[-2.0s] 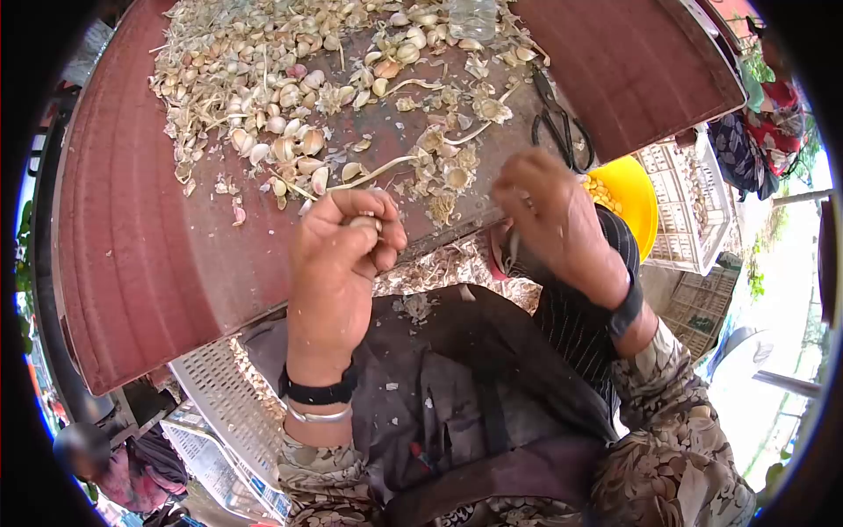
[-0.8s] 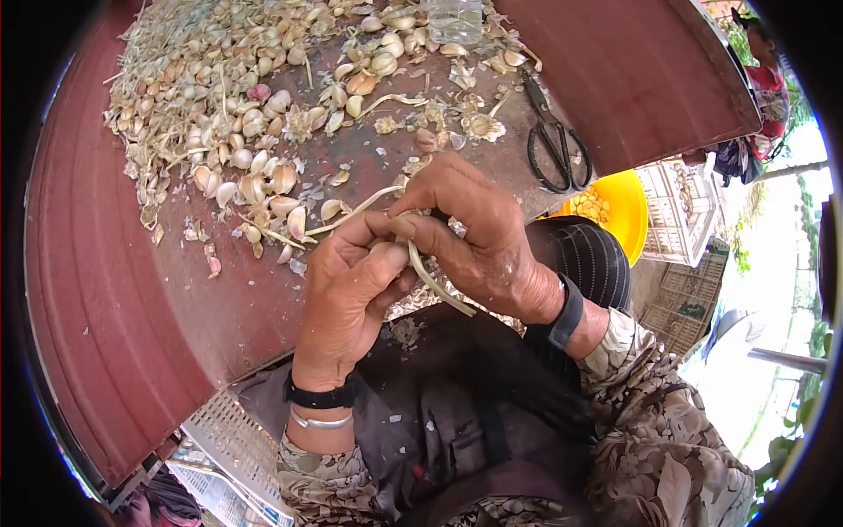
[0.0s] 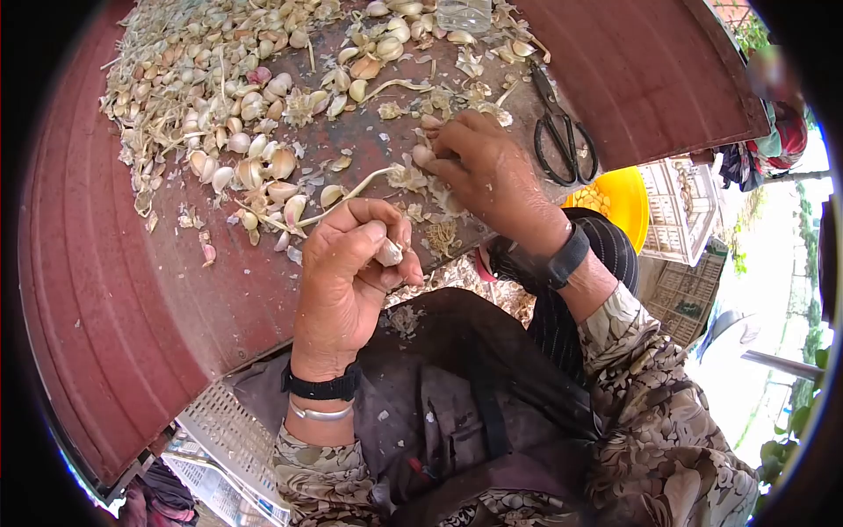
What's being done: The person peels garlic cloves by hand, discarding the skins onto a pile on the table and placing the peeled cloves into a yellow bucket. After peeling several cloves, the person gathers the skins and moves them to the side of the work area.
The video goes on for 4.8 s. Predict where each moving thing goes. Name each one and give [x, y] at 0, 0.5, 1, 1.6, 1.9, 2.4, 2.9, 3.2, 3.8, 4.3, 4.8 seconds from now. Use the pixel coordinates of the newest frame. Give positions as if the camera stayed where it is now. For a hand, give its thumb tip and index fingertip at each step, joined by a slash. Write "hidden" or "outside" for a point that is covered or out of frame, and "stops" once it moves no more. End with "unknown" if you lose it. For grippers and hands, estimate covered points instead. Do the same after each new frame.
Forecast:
garlic head remnant with stem: [394, 200] [384, 185] [353, 189] [362, 282] stops
short garlic stalk with root base: hidden hidden hidden [501, 99] [506, 101] [527, 207] stops
small pale garlic clove: [389, 253] [373, 247] [357, 242] [400, 302] [424, 333] [463, 382] [447, 413] hidden hidden hidden hidden
pinkish garlic clove: hidden hidden [369, 206] [419, 271] [446, 304] [488, 356] [466, 373] hidden hidden hidden hidden
white pointed garlic clove: hidden hidden hidden hidden hidden hidden hidden hidden hidden [248, 212] [302, 327]
left hand: [380, 226]/[396, 218] [374, 210]/[376, 184] [346, 215]/[360, 183] outside outside [507, 375]/[493, 340] [446, 377]/[461, 349] [236, 479]/[228, 461] [211, 426]/[198, 409] [286, 247]/[281, 236] [298, 340]/[294, 307]
right hand: [433, 161]/[442, 150] [437, 172]/[442, 157] [430, 138]/[433, 119] [466, 120]/[444, 145] [522, 132]/[473, 166] [511, 367]/[501, 345] [503, 352]/[495, 339] [469, 344]/[467, 331] [347, 192]/[336, 180] outside unknown

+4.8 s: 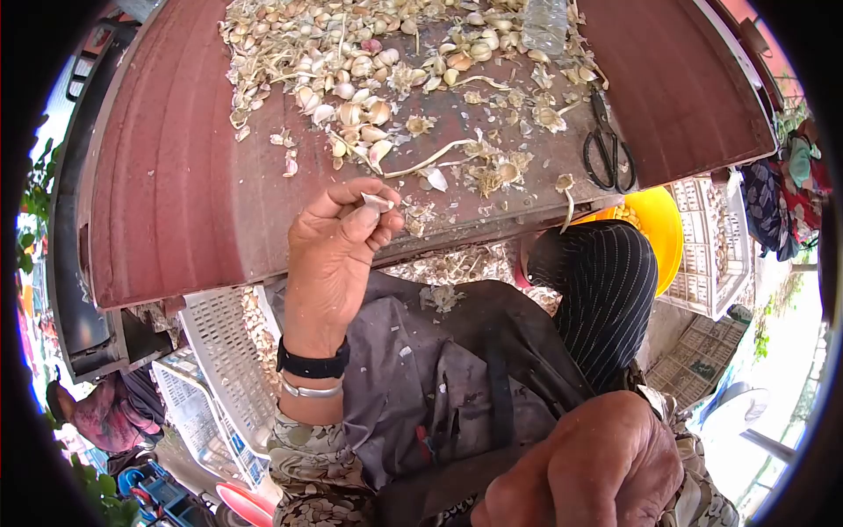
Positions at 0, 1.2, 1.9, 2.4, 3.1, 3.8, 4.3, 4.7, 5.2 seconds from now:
white pointed garlic clove: [377, 202] [335, 352] [286, 366] [278, 378] hidden hidden [290, 378] [313, 381] hidden
left hand: [369, 210]/[376, 186] [324, 352]/[338, 319] [295, 373]/[281, 343] [287, 383]/[270, 371] outside outside [303, 388]/[279, 350] [314, 396]/[303, 371] outside
right hand: outside [390, 148]/[389, 138] outside outside [228, 303]/[212, 289] [279, 215]/[288, 212] [292, 365]/[294, 357] [314, 300]/[334, 341] [362, 133]/[369, 123]

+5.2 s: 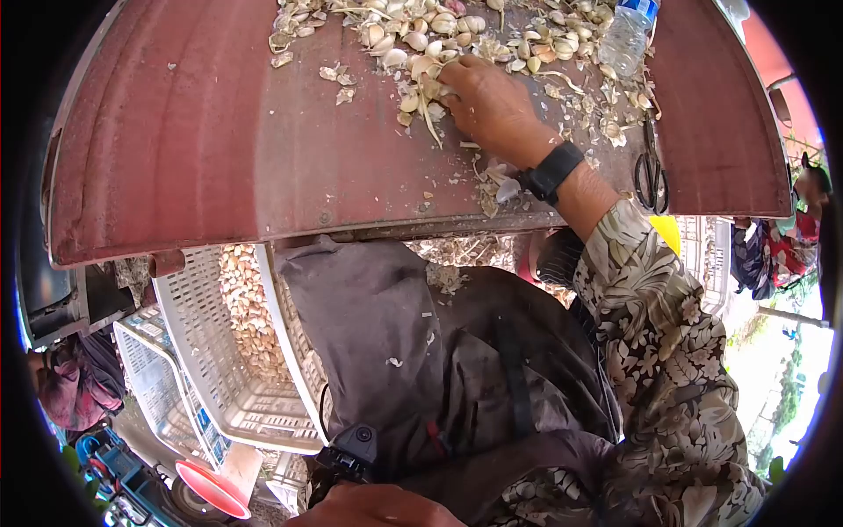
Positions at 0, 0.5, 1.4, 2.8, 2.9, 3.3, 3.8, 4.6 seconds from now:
yellowish garlic clove: hidden hidden hidden [541, 198] [547, 213] [527, 216] [584, 273] [646, 326]
left hand: outside [403, 339]/[422, 302] [267, 293]/[264, 261] [543, 208]/[541, 176] [543, 213]/[541, 179] [529, 223]/[525, 188] [573, 271]/[572, 245] [649, 319]/[636, 297]
right hand: [448, 91]/[455, 83] [531, 143]/[492, 145] [414, 97]/[416, 88] [565, 191]/[542, 195] [567, 193]/[544, 199] [612, 167]/[593, 159] [607, 238]/[571, 244] [662, 198]/[655, 190]

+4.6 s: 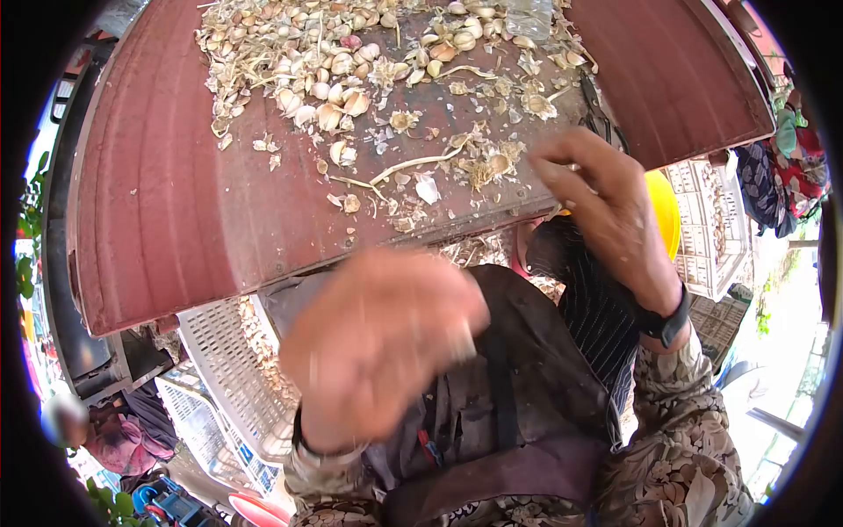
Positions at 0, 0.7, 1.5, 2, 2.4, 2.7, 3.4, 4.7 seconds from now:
yellowish garlic clove: [458, 343] [395, 338] [354, 334] [305, 358] hidden hidden hidden hidden
large double garlic clove: hidden hidden [335, 108] [335, 108] [322, 152] [312, 199] hidden [440, 298]
left hand: [450, 336]/[448, 310] outside [337, 341]/[358, 315] [272, 343]/[288, 341] [221, 353]/[215, 333] [302, 267]/[288, 228] outside/[448, 523] [438, 317]/[410, 265]
right hand: [550, 169]/[544, 161] [343, 147]/[344, 145] outside [325, 298]/[322, 275] [344, 105]/[363, 97] [335, 198]/[331, 182] outside [461, 294]/[439, 282]

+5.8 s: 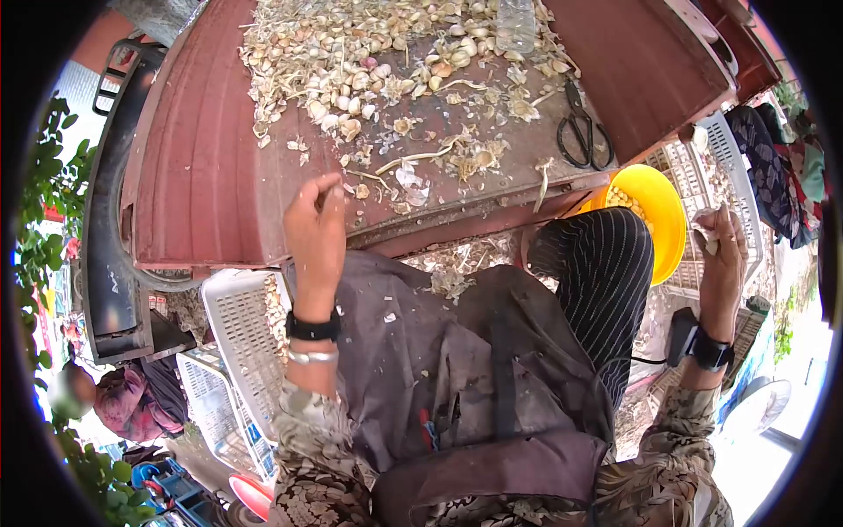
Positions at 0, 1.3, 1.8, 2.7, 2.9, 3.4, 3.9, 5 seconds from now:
large tan garlic clove: hidden hidden [503, 237] [435, 257] [442, 263] [469, 264] [647, 232] hidden
small cream garlic clove: hidden hidden [512, 254] [432, 287] [436, 293] [445, 305] [437, 297] hidden
left hand: [336, 191]/[338, 181] [729, 403]/[725, 400] [489, 238]/[505, 219] [416, 270]/[423, 254] [423, 273]/[424, 263] [434, 278]/[441, 274] [423, 275]/[428, 271] [341, 170]/[339, 163]
right hand: [727, 214]/[709, 212] [520, 242]/[519, 241] [558, 215]/[534, 214] [450, 248]/[441, 249] [461, 249]/[449, 248] [460, 273]/[453, 250] [641, 231]/[633, 212] [390, 125]/[384, 122]

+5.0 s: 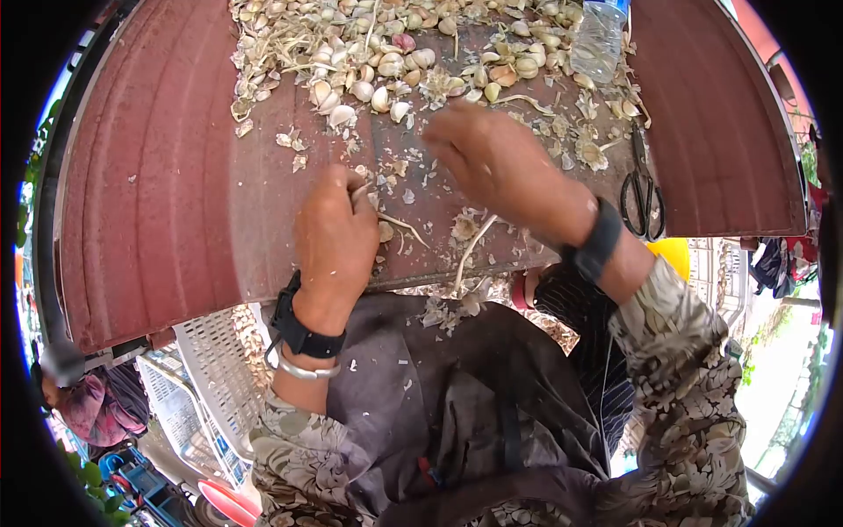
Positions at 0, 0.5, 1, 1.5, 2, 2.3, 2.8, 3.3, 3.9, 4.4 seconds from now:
small cream garlic clove: hidden [315, 163] [310, 178] [306, 192] [303, 206] [285, 209] [301, 199] hidden hidden hidden
white garlic clove: [342, 117] [342, 117] [388, 94] [345, 141] [296, 205] [272, 215] [287, 206] [288, 204] [293, 209] hidden
curved cream garlic clove: hidden [432, 194] [443, 176] [454, 159] [303, 187] [277, 191] [296, 178] [297, 179] [300, 180] [311, 184]
plump white garlic clove: hidden hidden hidden [352, 93] [289, 156] [234, 227] [245, 195] [254, 173] [300, 191] [299, 207]
left hand: [361, 197]/[358, 186] [310, 149]/[325, 130] [392, 101]/[381, 94] [424, 127]/[460, 136] [291, 173]/[302, 160] [249, 177]/[276, 163] [267, 172]/[294, 150] [267, 171]/[300, 153] [292, 171]/[303, 158] [302, 174]/[313, 159]
right hand: [447, 150]/[437, 141] [438, 193]/[434, 193] [589, 466]/[577, 440] [476, 209]/[457, 175] [353, 116]/[338, 111] [289, 261]/[268, 248] [261, 479]/[289, 463] [293, 199]/[266, 169] [368, 94]/[367, 79] [258, 444]/[201, 402]

